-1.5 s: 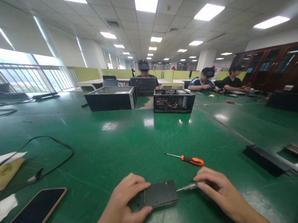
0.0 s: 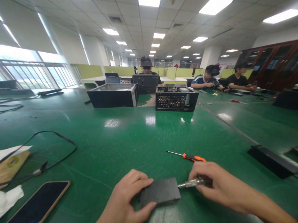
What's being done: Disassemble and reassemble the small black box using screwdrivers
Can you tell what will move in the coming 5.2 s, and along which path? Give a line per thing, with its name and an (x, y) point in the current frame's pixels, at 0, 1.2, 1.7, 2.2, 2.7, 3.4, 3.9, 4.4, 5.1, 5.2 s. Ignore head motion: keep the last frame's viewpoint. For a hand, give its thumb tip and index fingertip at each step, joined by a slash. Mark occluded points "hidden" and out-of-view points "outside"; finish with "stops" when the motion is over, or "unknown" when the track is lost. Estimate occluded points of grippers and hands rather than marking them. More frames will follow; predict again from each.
flat black box lid: (160, 191) (160, 192) (160, 191) (160, 191) (160, 192) (161, 189) (71, 193) (102, 182) (109, 166) (110, 166)
clear-handled screwdriver: (191, 183) (189, 186) (188, 187) (188, 187) (189, 187) (188, 196) stops
left hand: (153, 200)/(155, 184) (155, 203)/(160, 184) (155, 203)/(160, 184) (155, 202)/(159, 183) (156, 213)/(158, 179) (117, 173)/(114, 153) (41, 172)/(50, 159) (80, 191)/(77, 175) (105, 180)/(106, 161) (107, 178)/(107, 163)
right hand: (200, 188)/(192, 188) (191, 187)/(186, 190) (187, 187)/(185, 194) (188, 195)/(189, 193) (197, 194)/(188, 171) (260, 176)/(256, 133) (192, 215)/(198, 182) (192, 212)/(195, 177) (191, 205)/(188, 178) (191, 200)/(186, 180)

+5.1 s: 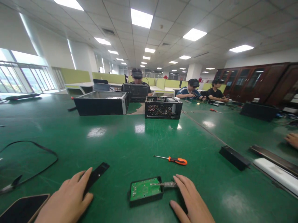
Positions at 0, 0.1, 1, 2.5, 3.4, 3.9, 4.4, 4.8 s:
small black box with green circuit board: (146, 191) (146, 191) (146, 191) (146, 191) (145, 190) (195, 142) stops
flat black box lid: (95, 175) (96, 175) (140, 180) (147, 174) (144, 186) (195, 139) stops
small black box: (235, 157) (235, 157) (235, 157) (235, 157) (235, 157) (235, 157) (233, 160) (191, 151)
left hand: (90, 190)/(92, 170) (93, 187)/(93, 172) (125, 189)/(131, 187) (141, 194)/(140, 188) (117, 176)/(119, 175) (118, 176)/(120, 175) (120, 177)/(121, 177) (129, 184)/(130, 179)
right hand: (173, 203)/(172, 179) (174, 197)/(170, 181) (153, 184)/(149, 161) (146, 184)/(144, 172) (151, 204)/(143, 185) (196, 141)/(203, 139) (223, 150)/(228, 154) (193, 155)/(192, 146)

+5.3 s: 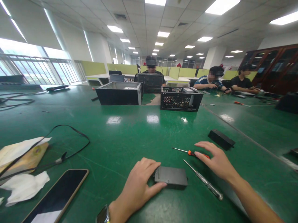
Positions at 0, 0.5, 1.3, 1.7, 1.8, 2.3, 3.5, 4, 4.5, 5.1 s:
orange and black screwdriver: (193, 154) (194, 154) (204, 162) (209, 161) (206, 163) (205, 165) (189, 152) (189, 152) (188, 150) (193, 152)
left hand: (163, 186)/(161, 166) (163, 185)/(159, 171) (164, 185)/(160, 172) stops
right hand: (195, 154)/(192, 148) (195, 157)/(192, 154) (204, 158)/(207, 165) (211, 156)/(213, 164) (207, 159)/(210, 166) (206, 161)/(210, 170) (194, 148)/(186, 146) (194, 144)/(187, 143) (190, 145)/(188, 139) (191, 139)/(200, 149)

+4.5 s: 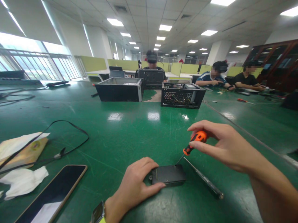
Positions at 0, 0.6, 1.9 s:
orange and black screwdriver: (189, 148) (194, 150) (184, 161)
right hand: (192, 143)/(189, 136) (192, 136)/(202, 147) (191, 159)/(183, 153)

